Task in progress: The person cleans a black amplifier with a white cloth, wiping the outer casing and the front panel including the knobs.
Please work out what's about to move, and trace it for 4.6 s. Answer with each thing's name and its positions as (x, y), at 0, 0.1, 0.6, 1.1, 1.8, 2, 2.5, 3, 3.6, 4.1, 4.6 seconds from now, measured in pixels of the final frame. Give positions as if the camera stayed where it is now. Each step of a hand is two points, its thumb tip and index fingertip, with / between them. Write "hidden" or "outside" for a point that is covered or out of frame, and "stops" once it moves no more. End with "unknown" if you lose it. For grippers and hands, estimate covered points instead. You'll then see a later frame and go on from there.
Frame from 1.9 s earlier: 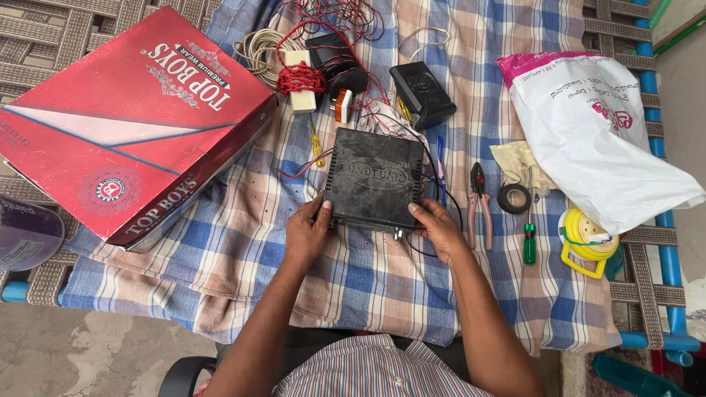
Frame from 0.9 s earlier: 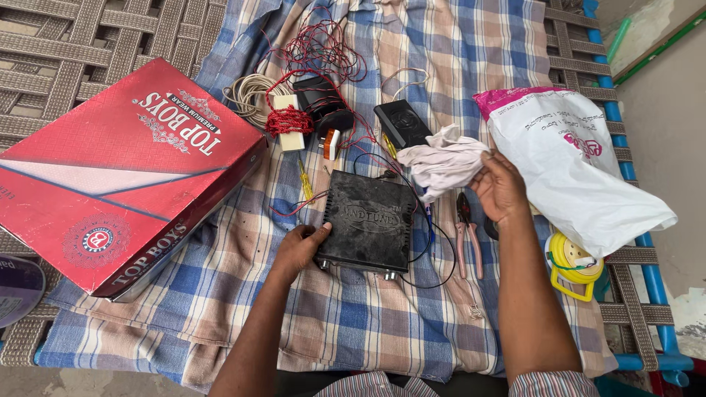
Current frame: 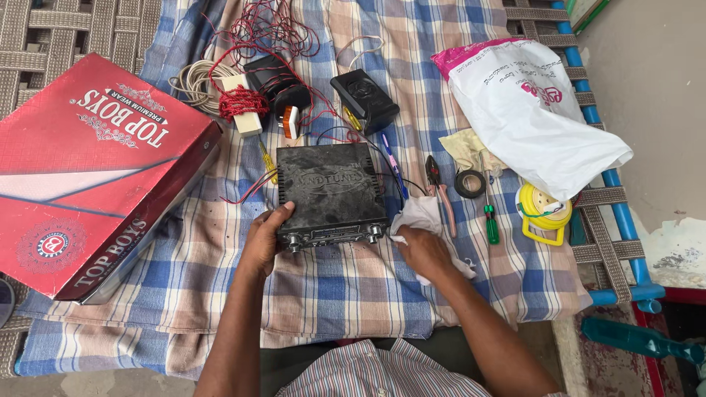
black amplifier: (330, 190) (325, 192) (359, 229) (361, 226) (355, 223) (361, 222) (357, 223) (363, 219) (359, 224) (359, 224) (359, 231)
white cloth: (425, 226) (436, 231) (481, 207) (456, 238) (350, 233) (316, 256) (357, 232) (322, 247) (337, 172) (358, 166) (376, 175)
left hand: (287, 205)/(294, 213) (281, 207)/(287, 219) (324, 246)/(323, 251) (320, 244)/(316, 246) (311, 242)/(315, 234) (315, 246)/(314, 237) (315, 242)/(317, 232) (318, 245)/(322, 238) (317, 247)/(320, 235) (314, 243)/(317, 233) (310, 231)/(316, 239)
right hand: (395, 243)/(397, 230) (432, 212)/(437, 205) (521, 206)/(515, 198) (482, 210)/(486, 206) (403, 220)/(403, 208) (347, 258)/(336, 241) (392, 246)/(381, 230) (351, 265)/(335, 259) (349, 204)/(336, 186) (382, 176)/(372, 160) (404, 194)/(397, 175)

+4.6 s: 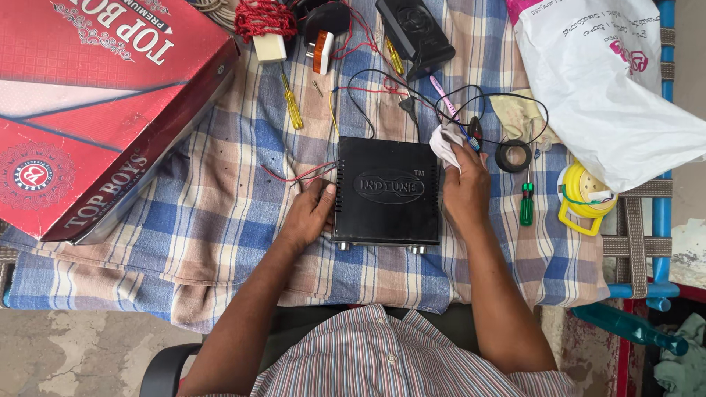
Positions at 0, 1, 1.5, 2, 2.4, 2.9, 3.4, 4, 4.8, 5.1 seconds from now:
white cloth: (446, 144) (358, 201) (369, 197) (391, 198) (403, 200) (391, 204) (411, 200) (414, 209) (417, 141) (400, 152)
left hand: (334, 183)/(335, 190) (339, 184)/(333, 176) (340, 182)/(335, 180) (338, 184)/(336, 183) (337, 183)/(335, 184) (338, 184)/(335, 183) (337, 182)/(336, 181) (334, 183)/(335, 184) (338, 185)/(336, 172) (336, 183)/(335, 171)
right hand: (450, 161)/(447, 136) (363, 228)/(349, 221) (354, 230)/(342, 224) (381, 247)/(371, 235) (398, 242)/(386, 234) (378, 237)/(369, 233) (402, 233)/(394, 227) (386, 239)/(377, 230) (418, 152)/(413, 133) (372, 170)/(362, 153)

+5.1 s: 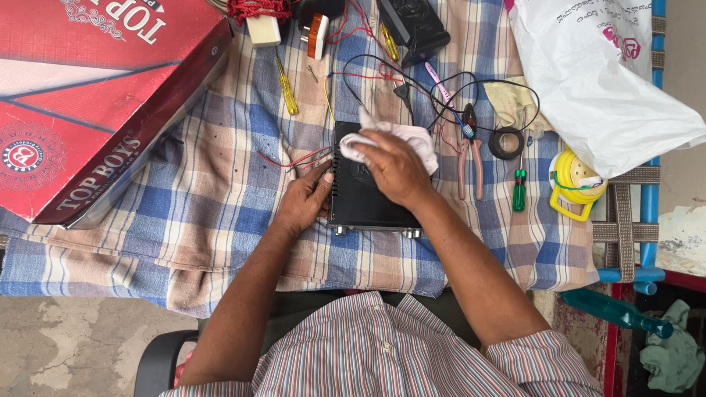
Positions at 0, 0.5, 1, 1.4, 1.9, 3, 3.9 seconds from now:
white cloth: (395, 143) (384, 130) (381, 133) (386, 152) (373, 129) (378, 129) (381, 129)
right hand: (367, 162)/(357, 145) (358, 135)/(348, 120) (355, 143)/(341, 126) (357, 187)/(349, 171) (349, 152)/(338, 143) (354, 151)/(345, 141) (352, 144)/(351, 133)

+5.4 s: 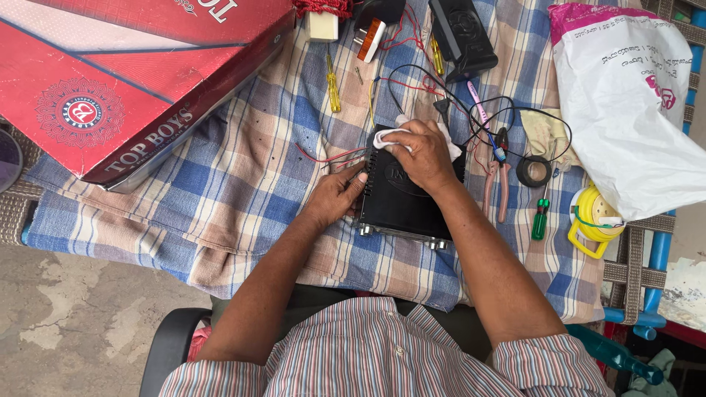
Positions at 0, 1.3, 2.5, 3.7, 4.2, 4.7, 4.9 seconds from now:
white cloth: (419, 138) (401, 178) (414, 189) (418, 182) (404, 171) (453, 208) (454, 232)
left hand: (366, 175)/(363, 164) (365, 177)/(364, 162) (366, 179)/(360, 161) (365, 178)/(359, 160) (360, 175)/(356, 160) (373, 177)/(352, 162) (379, 180)/(348, 168)
right hand: (389, 147)/(385, 137) (374, 210)/(365, 191) (419, 197)/(413, 189) (388, 202)/(380, 184) (384, 204)/(371, 183) (447, 224)/(453, 204) (448, 236)/(452, 217)

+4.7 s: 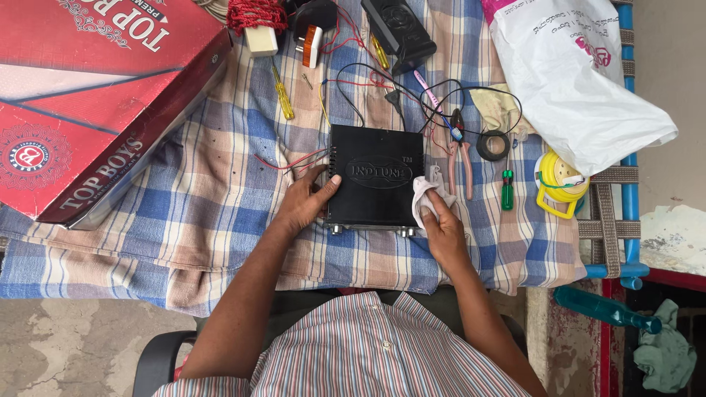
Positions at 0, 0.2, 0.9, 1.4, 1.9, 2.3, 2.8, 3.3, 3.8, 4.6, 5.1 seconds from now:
black amplifier: (376, 178) (376, 176) (371, 172) (372, 172) (377, 159) (392, 156) stops
white cloth: (428, 194) (432, 217) (415, 203) (425, 218) (396, 234) (505, 199) (496, 132) (430, 184) (400, 156) (547, 145) (421, 174)
left hand: (341, 176)/(323, 167) (348, 178)/(320, 174) (342, 167)/(316, 173) (343, 171)/(324, 178) (367, 170)/(328, 123) (376, 195)/(359, 151) (374, 196)/(360, 154) (380, 198)/(361, 153) (378, 193)/(363, 151) (381, 191)/(364, 153) (379, 196)/(364, 153)
right hand: (424, 211)/(428, 191) (425, 222)/(427, 203) (409, 227)/(397, 221) (420, 219)/(420, 199) (399, 238)/(394, 216) (490, 222)/(508, 197) (513, 150)/(521, 118) (438, 205)/(432, 192) (400, 160)/(411, 147) (561, 155)/(579, 134) (455, 143)/(445, 133)

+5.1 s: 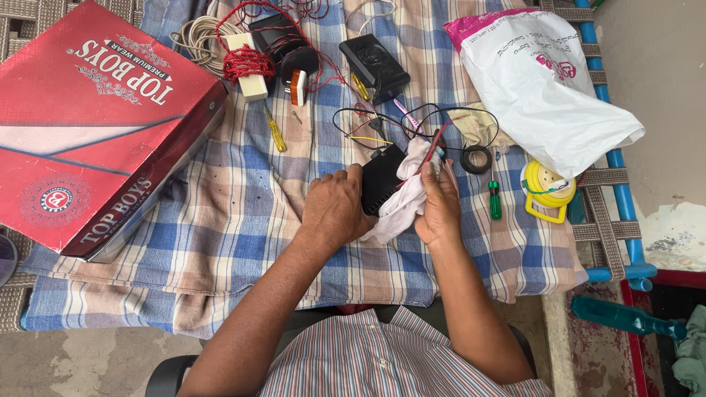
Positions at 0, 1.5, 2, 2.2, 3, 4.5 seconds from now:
black amplifier: (379, 184) (376, 190) (365, 196) (361, 204) (357, 215) (363, 210)
white cloth: (406, 196) (381, 156) (386, 152) (391, 154) (365, 183) (400, 149)
left hand: (369, 221)/(350, 183) (370, 217)/(349, 182) (366, 240)/(321, 150) (358, 264)/(306, 189) (357, 248)/(324, 201) (362, 251)/(324, 199)
right hand: (431, 164)/(423, 157) (390, 171)/(378, 161) (396, 162)/(390, 151) (402, 161)/(397, 148) (362, 199)/(363, 175) (396, 177)/(405, 148)

